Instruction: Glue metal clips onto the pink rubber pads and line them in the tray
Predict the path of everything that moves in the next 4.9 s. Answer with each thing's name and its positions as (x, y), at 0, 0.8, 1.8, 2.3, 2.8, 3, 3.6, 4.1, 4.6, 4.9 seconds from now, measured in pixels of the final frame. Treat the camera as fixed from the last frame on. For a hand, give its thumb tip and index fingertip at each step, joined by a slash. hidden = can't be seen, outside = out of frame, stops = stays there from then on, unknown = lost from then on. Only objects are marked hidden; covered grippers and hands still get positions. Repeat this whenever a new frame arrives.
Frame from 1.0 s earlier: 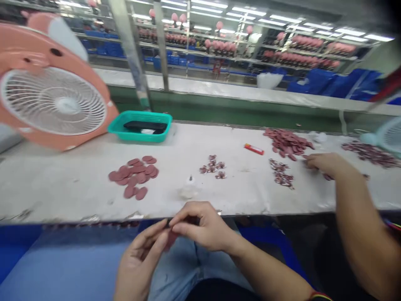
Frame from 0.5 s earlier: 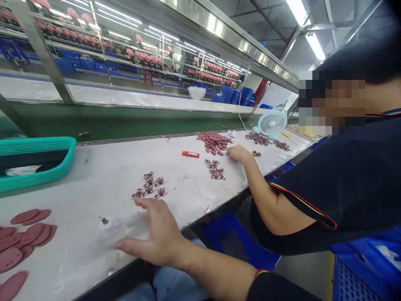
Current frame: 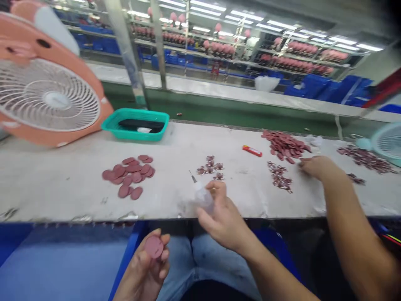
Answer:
clear squeeze glue bottle: (204, 199) (228, 239) (226, 246) (225, 243) (223, 240) (221, 238) (175, 175) stops
pink oval rubber pad: (154, 247) (164, 246) (166, 245) (166, 246) (166, 247) (165, 247) hidden hidden (154, 227) (158, 257)
small shiny metal clip: (179, 115) (179, 115) (179, 115) (179, 115) (179, 115) (179, 115) (179, 115) (192, 126) (210, 142) (161, 250)
left hand: (149, 247)/(157, 231) (162, 254)/(164, 233) (164, 255)/(168, 233) stops
right hand: (199, 209)/(203, 187) (233, 253)/(219, 223) (219, 262)/(215, 229) unknown

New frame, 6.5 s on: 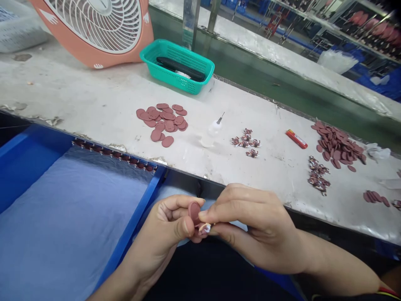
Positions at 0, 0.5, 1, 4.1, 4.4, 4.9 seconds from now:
clear squeeze glue bottle: (213, 132) (213, 132) (213, 132) (213, 132) (213, 132) (202, 163)
pink oval rubber pad: (195, 213) (193, 206) (189, 200) hidden (72, 147) (72, 147)
pink oval rubber pad: (156, 135) (156, 135) (156, 135) (156, 135) (156, 135) (165, 175)
small shiny metal clip: (204, 227) (201, 219) (196, 208) hidden (71, 145) (71, 145)
left hand: (196, 219)/(201, 208) (195, 209)/(200, 203) (189, 201)/(195, 196) (53, 139)/(40, 138) (155, 164)/(149, 137) (159, 171)/(156, 166)
right hand: (213, 228)/(199, 225) (208, 218)/(198, 215) (199, 211)/(191, 210) unknown

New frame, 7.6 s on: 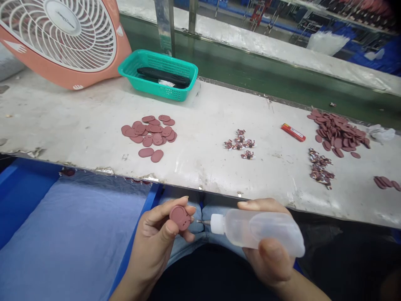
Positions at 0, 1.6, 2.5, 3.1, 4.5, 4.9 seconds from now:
clear squeeze glue bottle: (258, 231) (201, 166) stops
pink oval rubber pad: (180, 217) hidden (163, 205) (189, 238) (185, 233) (190, 243)
small shiny metal clip: hidden (225, 59) (260, 102) (203, 253) (185, 257) (184, 286)
right hand: (266, 241)/(249, 206) (222, 75)/(223, 77) (257, 100)/(253, 93) (202, 252)/(198, 238) (194, 253)/(190, 257) (199, 275)/(188, 287)

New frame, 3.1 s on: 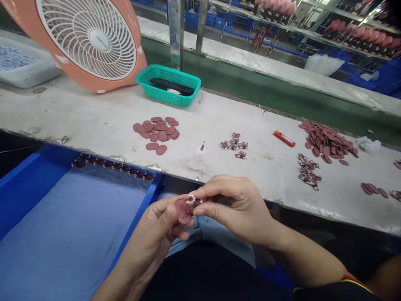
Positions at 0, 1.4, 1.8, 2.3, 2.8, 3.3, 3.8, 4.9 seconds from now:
pink oval rubber pad: (184, 211) (179, 209) (181, 214) (180, 213) (180, 207) (180, 210) (179, 214) (152, 191)
small shiny metal clip: (192, 201) (180, 208) (181, 222) (179, 223) (180, 211) (180, 212) (182, 218) (144, 204)
left hand: (180, 203)/(187, 220) (179, 202)/(186, 207) (182, 210)/(188, 208) (179, 213)/(187, 206) (177, 201)/(187, 202) (180, 203)/(189, 214) (175, 212)/(186, 215) (145, 209)/(143, 210)
right hand: (192, 212)/(190, 199) (186, 213)/(183, 212) (189, 227)/(179, 224) (190, 223)/(173, 218) (187, 214)/(183, 209) (183, 220)/(177, 209) (190, 224)/(184, 204) (154, 207)/(148, 201)

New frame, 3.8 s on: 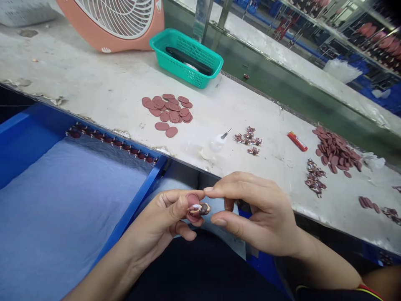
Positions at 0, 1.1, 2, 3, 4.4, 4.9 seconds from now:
clear squeeze glue bottle: (214, 146) (214, 146) (214, 146) (214, 146) (259, 185) (250, 204)
pink oval rubber pad: (193, 204) (165, 175) (65, 142) (73, 130) stops
pink oval rubber pad: (162, 126) (162, 126) (162, 126) (162, 126) (164, 178) (181, 186)
small shiny metal clip: (200, 209) (157, 188) (65, 139) (72, 129) stops
left hand: (194, 202)/(201, 206) (155, 193)/(150, 194) (74, 139)/(68, 140) (149, 146)/(136, 120) (161, 173)/(167, 171) (176, 186)/(190, 174)
right hand: (212, 218)/(206, 195) (166, 193)/(161, 185) (182, 189)/(175, 190) (203, 161)/(225, 139) (268, 191)/(248, 173) (257, 213)/(239, 186)

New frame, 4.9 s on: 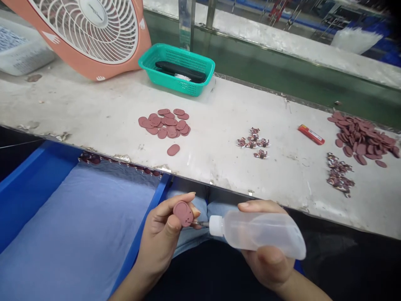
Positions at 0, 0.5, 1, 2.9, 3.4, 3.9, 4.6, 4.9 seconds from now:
clear squeeze glue bottle: (260, 232) (256, 233) (259, 230) (222, 158) stops
pink oval rubber pad: (183, 213) (184, 216) (183, 215) hidden hidden hidden (208, 244) (208, 243)
small shiny metal clip: hidden hidden hidden (244, 36) (266, 58) (314, 104) hidden (242, 285)
right hand: (269, 248)/(246, 209) (264, 244)/(246, 209) (266, 244)/(246, 207) (242, 113)/(239, 96) (238, 62)/(242, 62) (289, 110)/(273, 114) (226, 255)/(220, 244) (225, 253)/(219, 254)

